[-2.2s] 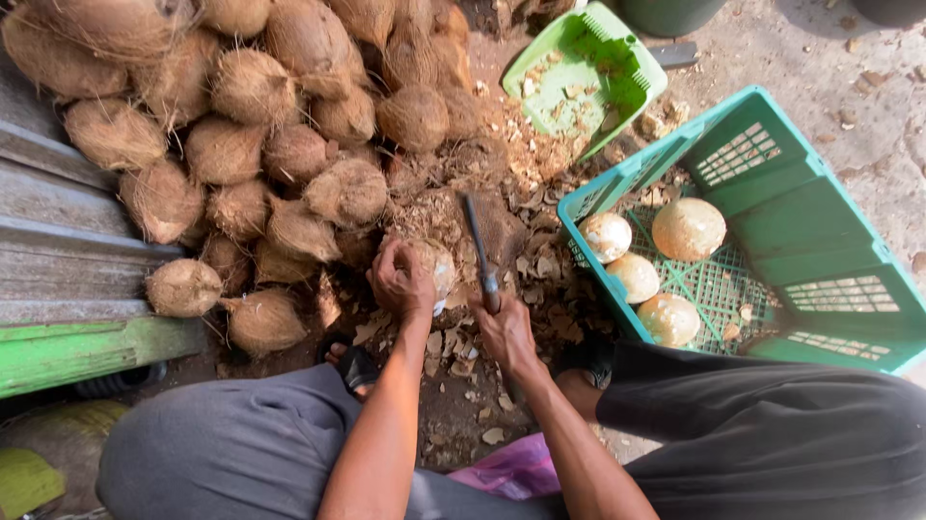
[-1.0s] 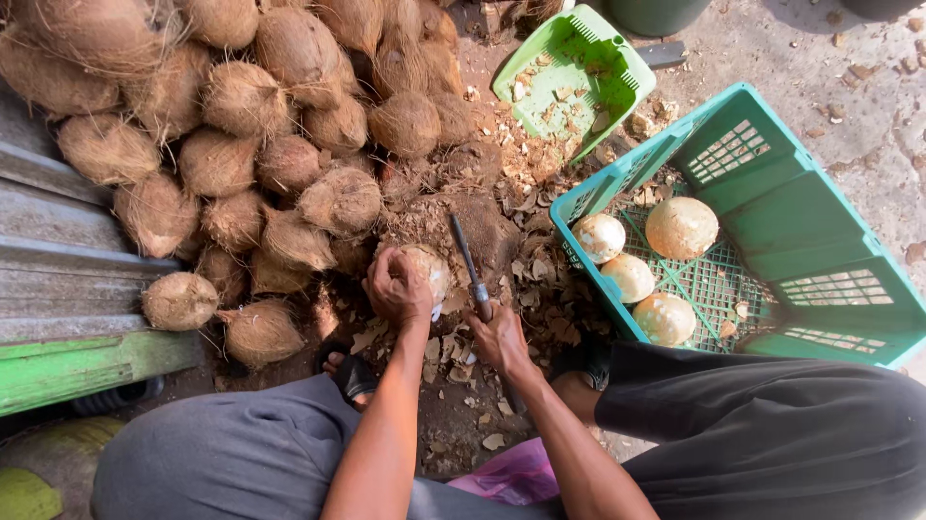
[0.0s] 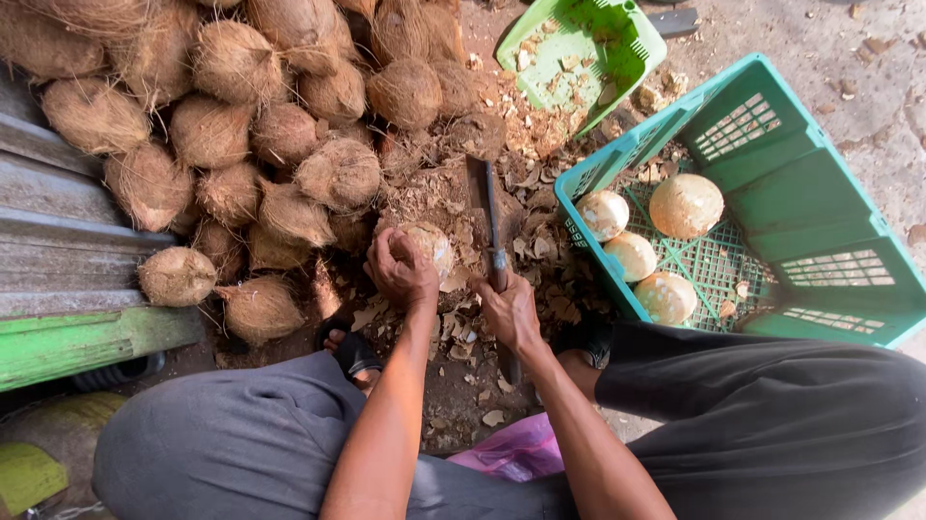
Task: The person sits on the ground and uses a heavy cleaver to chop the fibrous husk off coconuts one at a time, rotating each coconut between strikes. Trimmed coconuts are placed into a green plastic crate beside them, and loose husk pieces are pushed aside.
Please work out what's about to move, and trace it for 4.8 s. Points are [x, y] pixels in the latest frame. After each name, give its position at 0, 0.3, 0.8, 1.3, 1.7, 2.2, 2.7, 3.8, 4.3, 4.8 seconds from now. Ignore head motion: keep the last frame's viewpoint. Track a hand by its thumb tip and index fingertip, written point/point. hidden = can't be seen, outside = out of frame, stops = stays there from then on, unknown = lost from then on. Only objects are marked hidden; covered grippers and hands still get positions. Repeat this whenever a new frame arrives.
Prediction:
heavy cleaver with dark handle: [499, 261] [486, 284] [485, 264] [480, 268] [481, 274] [493, 255] [481, 269] [485, 280] [481, 272] [481, 274]
left hand: [406, 241]/[397, 236] [407, 235]/[399, 231] [407, 239]/[396, 231] [406, 240]/[395, 230] [405, 235]/[394, 226] [420, 223]/[379, 216] [402, 209]/[406, 226] [406, 218]/[402, 228] [408, 220]/[411, 229] [405, 215]/[401, 218]
right hand: [478, 285]/[487, 302] [466, 294]/[486, 314] [465, 283]/[483, 307] [465, 289]/[488, 308] [465, 293]/[484, 310] [470, 267]/[484, 272] [471, 287]/[489, 289] [471, 289]/[488, 308] [475, 287]/[487, 307] [468, 287]/[495, 303]

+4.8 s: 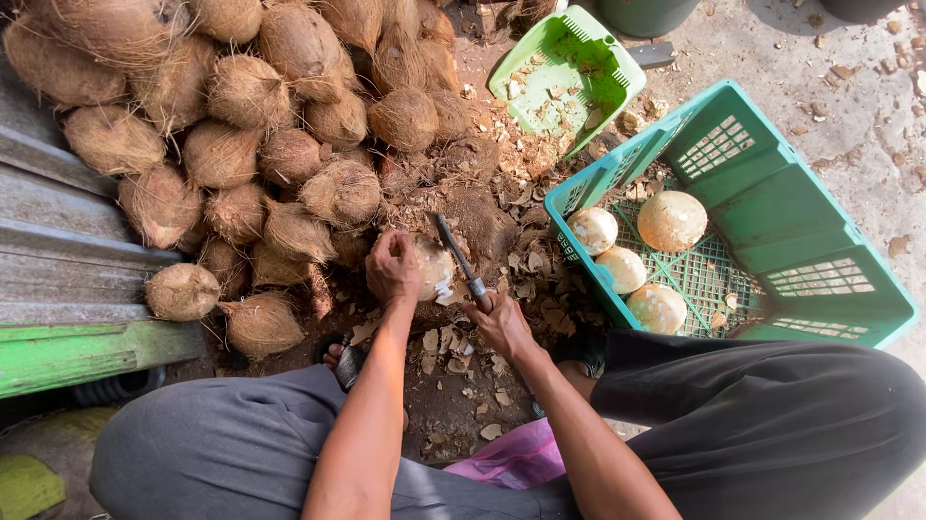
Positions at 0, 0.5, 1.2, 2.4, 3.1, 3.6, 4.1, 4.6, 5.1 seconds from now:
partly trimmed pale coconut: [422, 266] [425, 269] [417, 264] [413, 276] [399, 267] stops
heavy cleaver with dark handle: [477, 290] [476, 293] [483, 280] [473, 297] [495, 264] [465, 290] [468, 291] [461, 298] [463, 298]
left hand: [403, 234]/[399, 237] [416, 239]/[404, 244] [420, 233]/[393, 224] [396, 246]/[384, 253] [401, 239]/[368, 243] [409, 236]/[376, 243] stops
right hand: [465, 304]/[492, 319] [465, 310]/[482, 329] [463, 301]/[483, 314] [470, 315]/[486, 325] [474, 281]/[491, 301] [450, 306]/[460, 322] [454, 307]/[470, 324] [449, 314]/[469, 332] [453, 319]/[465, 331]

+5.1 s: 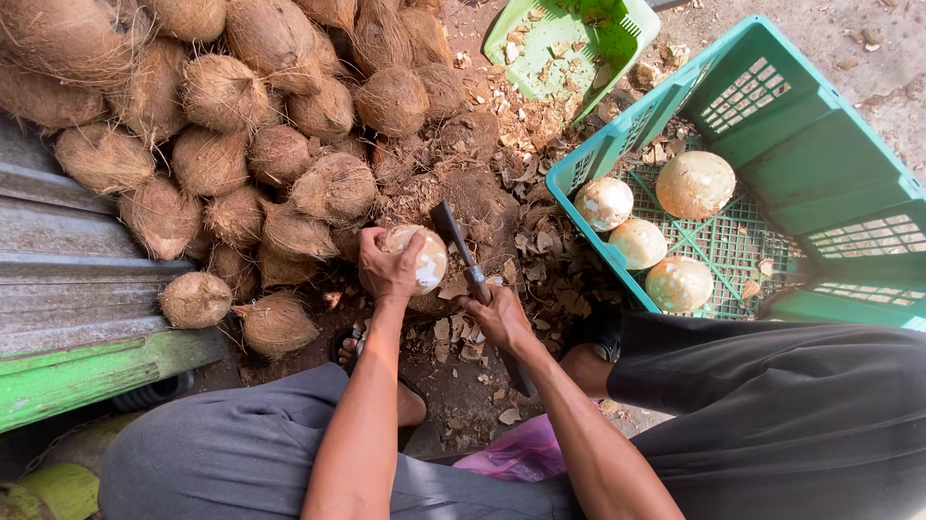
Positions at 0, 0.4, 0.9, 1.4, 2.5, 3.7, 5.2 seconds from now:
heavy cleaver with dark handle: [476, 279] [482, 270] [474, 276] [481, 278] [482, 279] [486, 274] [496, 260]
left hand: [420, 233]/[388, 232] [405, 214]/[391, 227] [407, 216]/[400, 227] [407, 217]/[398, 224] [402, 219]/[394, 232] [410, 222]/[396, 230] [415, 222]/[408, 220]
right hand: [467, 301]/[481, 312] [473, 286]/[491, 304] [471, 290]/[482, 309] [469, 299]/[492, 313] [472, 291]/[489, 309] [471, 293]/[495, 306] [471, 278]/[495, 303]

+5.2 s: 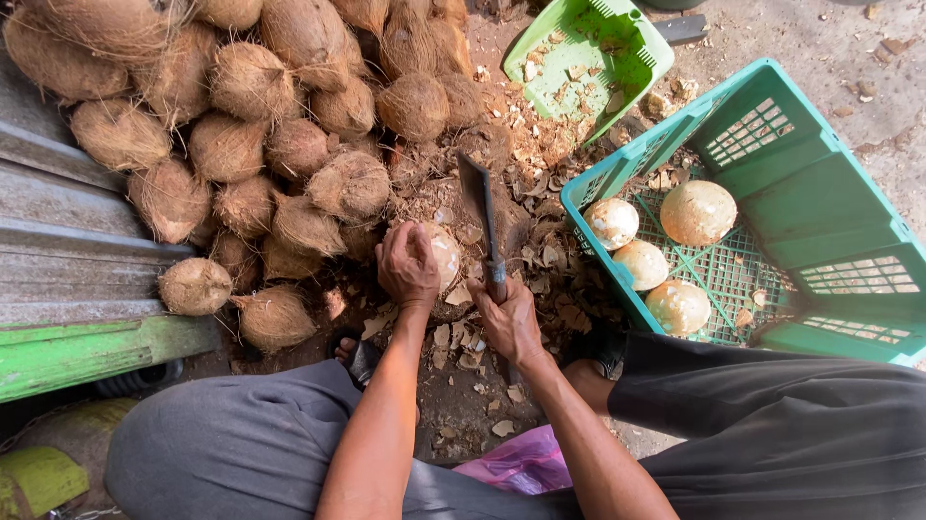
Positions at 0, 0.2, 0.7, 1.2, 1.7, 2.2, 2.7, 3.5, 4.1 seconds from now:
heavy cleaver with dark handle: [498, 272] [484, 281] [483, 283] [486, 277] [483, 277] [504, 269] [496, 269] [486, 288] [484, 277]
right hand: [472, 288]/[493, 315] [464, 295]/[484, 316] [463, 298]/[482, 316] [468, 295]/[487, 313] [468, 291]/[487, 315] [482, 283]/[497, 306] [483, 286]/[506, 307] [478, 306]/[498, 322] [471, 292]/[493, 312]

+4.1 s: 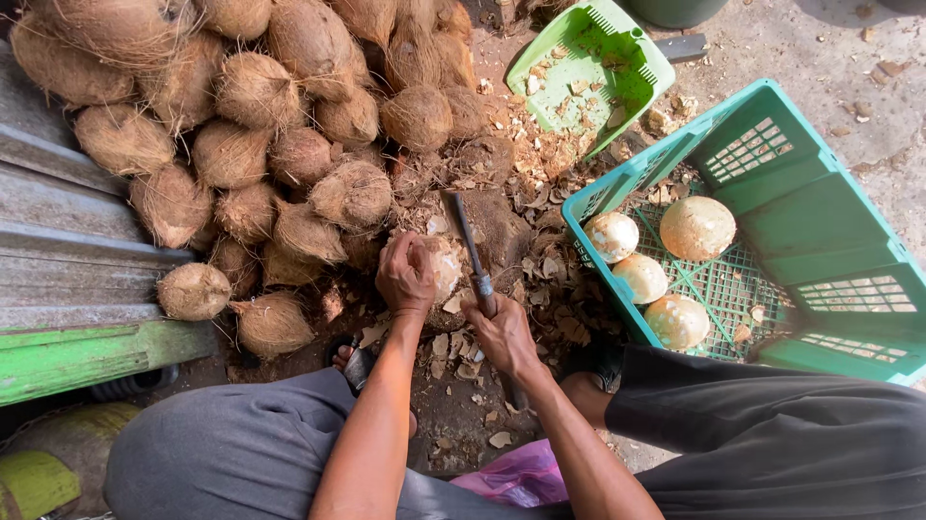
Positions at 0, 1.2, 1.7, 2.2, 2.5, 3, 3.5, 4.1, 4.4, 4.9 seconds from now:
heavy cleaver with dark handle: [483, 287] [485, 281] [485, 300] [501, 275] [480, 292] [487, 294] [481, 299] [493, 280] [480, 294] [488, 295]
left hand: [416, 241]/[413, 234] [420, 227]/[401, 237] [423, 236]/[412, 240] [429, 230]/[405, 237] [433, 234]/[411, 234] [422, 244]/[417, 241] [422, 240]/[416, 234] [419, 236]/[411, 241] [413, 230]/[410, 239] [426, 236]/[405, 239]

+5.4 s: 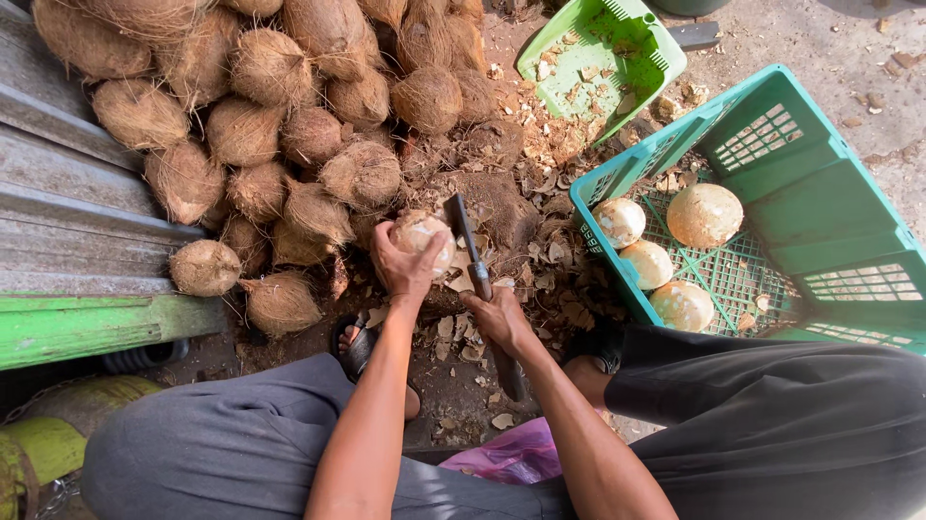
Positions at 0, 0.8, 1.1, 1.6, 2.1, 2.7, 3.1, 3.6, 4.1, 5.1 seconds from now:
partly trimmed pale coconut: [422, 246] [433, 255] [438, 254] [440, 258] [438, 258] [434, 259] [435, 260] [433, 258] [437, 261] [430, 255]
heavy cleaver with dark handle: [480, 277] [502, 259] [503, 268] [506, 273] [515, 265] [486, 281] [484, 283] [484, 288] [479, 289] [514, 265]
left hand: [444, 234]/[392, 221] [442, 219]/[419, 219] [436, 224]/[428, 225] [432, 234]/[430, 227] [423, 231]/[426, 228] [422, 232]/[423, 234] [420, 235]/[421, 234] [414, 229]/[415, 242] [419, 228]/[417, 240] [448, 227]/[402, 211]
right hand: [465, 297]/[483, 310] [487, 278]/[510, 295] [489, 285]/[506, 306] [488, 287]/[509, 314] [490, 281]/[506, 307] [470, 301]/[486, 319] [473, 300]/[487, 315] [483, 301]/[488, 318] [476, 302]/[487, 317] [493, 278]/[497, 289]

